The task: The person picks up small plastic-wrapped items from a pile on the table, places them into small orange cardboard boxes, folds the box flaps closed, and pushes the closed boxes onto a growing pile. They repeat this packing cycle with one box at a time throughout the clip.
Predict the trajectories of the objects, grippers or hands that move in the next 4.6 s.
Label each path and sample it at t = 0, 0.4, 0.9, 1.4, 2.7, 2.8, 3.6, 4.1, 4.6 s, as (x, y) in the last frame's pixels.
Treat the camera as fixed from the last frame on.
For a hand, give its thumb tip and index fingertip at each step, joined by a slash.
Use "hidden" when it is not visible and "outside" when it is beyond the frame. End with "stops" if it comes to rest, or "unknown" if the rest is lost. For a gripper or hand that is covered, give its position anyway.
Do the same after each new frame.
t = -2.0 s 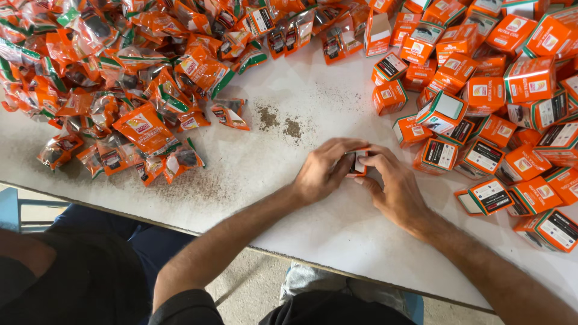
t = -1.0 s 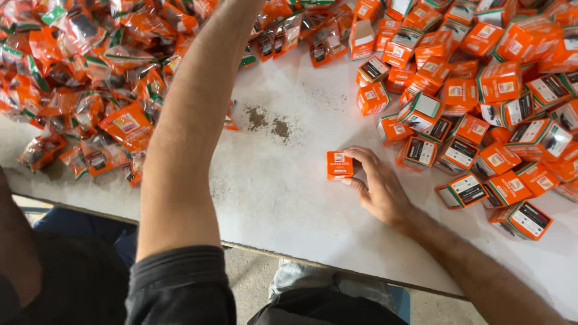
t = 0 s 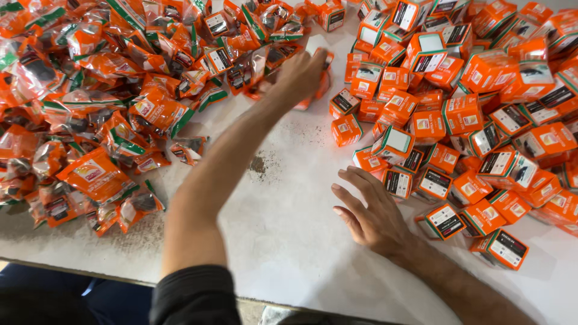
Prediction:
small orange cardboard box: (320, 72) (305, 114) (285, 172) (336, 199) (319, 200) (322, 203) (317, 200) (315, 202) (318, 205)
orange and green plastic packet: (299, 79) (299, 79) (299, 79) (299, 79) (269, 192) (296, 224) (316, 200) (314, 204) hidden
left hand: (330, 67)/(329, 51) (297, 133)/(293, 121) (297, 175)/(282, 139) (297, 181)/(303, 172) (286, 204)/(276, 188) (300, 223)/(298, 214) (323, 197)/(311, 179) (309, 193)/(315, 193) (314, 224)/(319, 203)
right hand: (334, 211)/(333, 186) (321, 217)/(324, 186) (324, 210)/(331, 174) (344, 195)/(345, 173) (319, 220)/(333, 185) (321, 222)/(330, 187) (320, 221)/(333, 183) (330, 218)/(324, 196) (326, 218)/(336, 193)

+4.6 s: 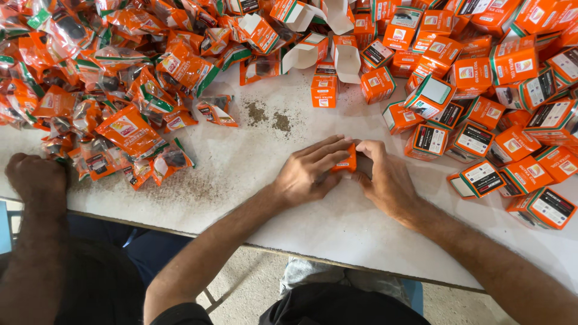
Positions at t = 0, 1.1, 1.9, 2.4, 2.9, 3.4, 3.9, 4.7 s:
small orange cardboard box: (344, 158) (473, 24) stops
small orange cardboard box: (324, 88) (356, 144) (360, 164) (347, 154) (344, 154) (346, 157) (349, 159) (353, 151)
orange and green plastic packet: (216, 111) (216, 111) (358, 172) (347, 157) hidden hidden hidden hidden
left hand: (339, 178)/(345, 156) (336, 169)/(328, 139) (343, 174)/(349, 158) (348, 169)/(348, 151) (339, 152)/(339, 147) (343, 152)/(346, 139) (343, 172)/(348, 159) (336, 166)/(339, 148)
right hand: (350, 174)/(362, 147) (360, 153)/(365, 121) (352, 174)/(353, 144) (346, 180)/(356, 144) (351, 177)/(351, 148) (348, 177)/(352, 153) (347, 176)/(365, 140) (361, 163)/(363, 152)

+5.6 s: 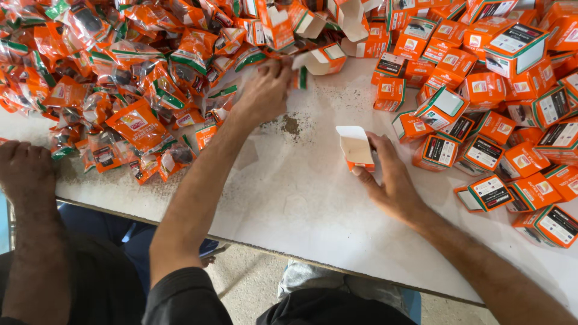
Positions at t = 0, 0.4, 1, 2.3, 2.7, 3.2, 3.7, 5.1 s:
small orange cardboard box: (358, 152) (360, 157) (360, 156) (355, 164) (352, 163) (355, 162) hidden hidden
small orange cardboard box: (322, 60) (322, 60) (322, 60) (322, 60) (322, 60) (322, 60) (349, 141) (364, 157)
orange and green plastic packet: (294, 76) (334, 142) (362, 156) hidden hidden hidden hidden hidden
orange and green plastic packet: (219, 101) (219, 101) (219, 101) (219, 101) (219, 101) (219, 101) (219, 101) (362, 158)
left hand: (284, 94)/(287, 70) (326, 153)/(326, 134) (364, 166)/(361, 152) (349, 162)/(361, 146) (357, 175)/(359, 161) (347, 175)/(351, 158) (325, 128)/(336, 110) (360, 161)/(360, 151)
right hand: (355, 170)/(366, 137) (358, 180)/(368, 149) (354, 179)/(363, 148) (358, 179)/(370, 159) (356, 179)/(376, 157) (368, 177)/(373, 170) (358, 163)/(360, 129) (357, 179)/(367, 145)

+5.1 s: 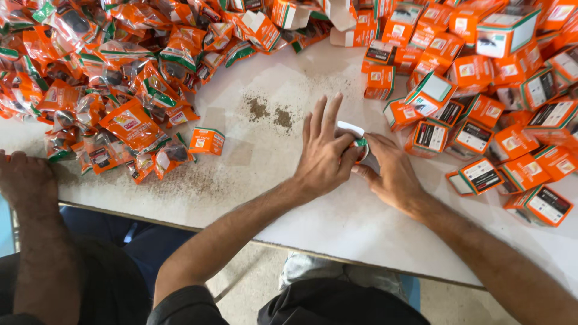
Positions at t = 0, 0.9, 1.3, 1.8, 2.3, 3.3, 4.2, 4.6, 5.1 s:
small orange cardboard box: (352, 144) (347, 145) (348, 153) (350, 152) (344, 150) (344, 154) (408, 37) (466, 31) (466, 31)
small orange cardboard box: hidden hidden hidden hidden hidden hidden (292, 14) (292, 14) (358, 127)
small orange cardboard box: (207, 142) (207, 142) (207, 142) (207, 142) (207, 142) (207, 142) (289, 89) hidden hidden
small orange cardboard box: hidden hidden (243, 114) (243, 114) (243, 114) (243, 114) (294, 110) hidden hidden
orange and green plastic packet: (356, 147) (347, 152) (346, 152) (345, 152) (343, 152) hidden hidden hidden hidden
left hand: (354, 151)/(354, 141) (348, 140)/(345, 137) (347, 169)/(355, 144) (345, 160)/(345, 152) (334, 144)/(344, 138) (341, 172)/(342, 163) (307, 127)/(304, 87) (418, 28)/outside (347, 97)/(356, 82)
right hand: (353, 169)/(361, 134) (355, 167)/(355, 149) (356, 167)/(366, 145) (356, 166)/(365, 142) (353, 171)/(356, 148) (354, 170)/(356, 145) (346, 164)/(346, 132) (358, 155)/(364, 119) (350, 149)/(371, 104)

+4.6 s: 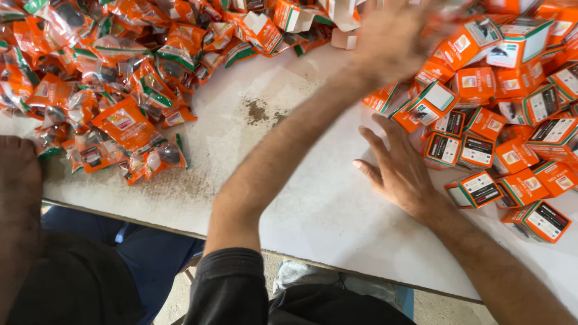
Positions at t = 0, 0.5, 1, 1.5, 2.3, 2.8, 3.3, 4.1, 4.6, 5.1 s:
small orange cardboard box: (294, 16) (357, 135) (351, 140) (350, 147) (343, 146) (347, 153) (348, 156) (391, 86) stops
small orange cardboard box: (261, 32) (261, 32) (261, 32) (261, 32) (261, 32) (261, 32) (261, 32) (341, 149) (352, 149) (352, 149)
orange and green plastic packet: hidden (302, 35) (320, 61) (357, 149) (343, 150) hidden hidden hidden hidden hidden
orange and green plastic packet: hidden (261, 70) (261, 70) (261, 70) (261, 70) (261, 70) (261, 70) (261, 70) (293, 107) (357, 155)
left hand: (420, 38)/(420, 3) (346, 105)/(356, 91) (317, 61)/(319, 48) (344, 161)/(351, 141) (340, 143)/(341, 138) (342, 150)/(348, 137) (347, 168)/(347, 158) (306, 149)/(317, 133) (285, 116)/(289, 99) (345, 165)/(348, 144)
right hand: (356, 164)/(363, 128) (347, 157)/(371, 113) (348, 159)/(366, 130) (349, 168)/(359, 137) (347, 168)/(349, 138) (346, 169)/(354, 146) (348, 168)/(361, 147) (338, 171)/(346, 135) (350, 169)/(356, 136) (352, 170)/(356, 140)

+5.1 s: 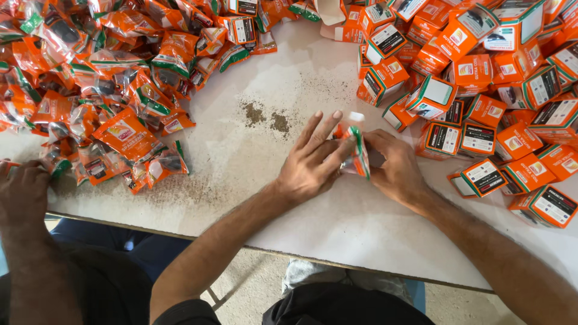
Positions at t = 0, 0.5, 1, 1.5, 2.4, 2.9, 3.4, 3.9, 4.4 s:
small orange cardboard box: (352, 144) (346, 149) (342, 145) (343, 152) (349, 145) (361, 107) (341, 113) stops
small orange cardboard box: hidden hidden hidden hidden hidden outside (340, 172) (340, 161) (341, 147)
orange and green plastic packet: (354, 151) (350, 151) (339, 148) hidden hidden hidden hidden hidden hidden
orange and green plastic packet: hidden hidden hidden hidden hidden hidden hidden (274, 92) (342, 160)
left hand: (346, 161)/(347, 140) (347, 147)/(345, 136) (338, 149)/(338, 138) (341, 152)/(343, 138) (333, 164)/(334, 142) (317, 0)/outside outside (280, 95)/(277, 76) (340, 178)/(344, 152)
right hand: (354, 166)/(355, 135) (347, 171)/(355, 140) (351, 168)/(347, 140) (350, 170)/(355, 156) (370, 158)/(364, 147) (349, 162)/(359, 124) (337, 184)/(344, 145) (340, 183)/(346, 150) (345, 179)/(345, 146)

